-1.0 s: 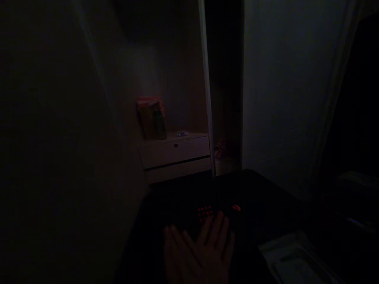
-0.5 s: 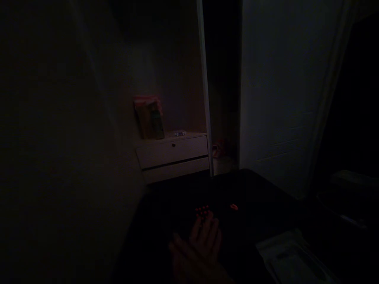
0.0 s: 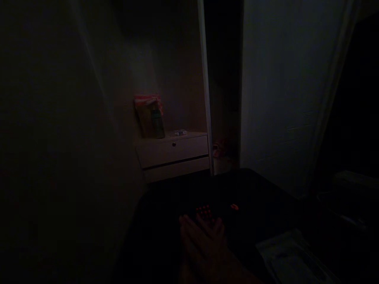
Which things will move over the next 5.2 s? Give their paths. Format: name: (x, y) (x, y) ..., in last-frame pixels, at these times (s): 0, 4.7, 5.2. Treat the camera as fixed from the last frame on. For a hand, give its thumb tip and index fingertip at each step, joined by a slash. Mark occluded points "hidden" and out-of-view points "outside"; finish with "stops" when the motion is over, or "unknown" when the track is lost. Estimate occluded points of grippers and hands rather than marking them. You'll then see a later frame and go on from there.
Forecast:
left hand: (194, 233)/(218, 228) (203, 240)/(208, 226) (193, 245)/(200, 233)
right hand: (186, 256)/(175, 231) (169, 283)/(157, 260) unknown

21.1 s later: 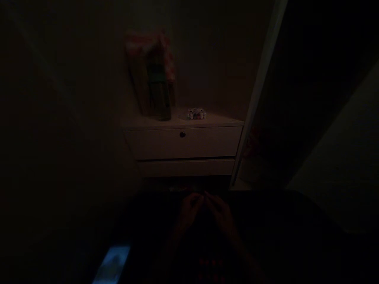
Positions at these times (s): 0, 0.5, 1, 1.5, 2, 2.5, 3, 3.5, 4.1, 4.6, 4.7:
left hand: (204, 197)/(205, 199) (201, 194)/(200, 199) (206, 198)/(205, 203) (204, 195)/(204, 200) (204, 196)/(206, 202) (203, 197)/(206, 203) (207, 200)/(206, 206) (207, 200)/(208, 208) stops

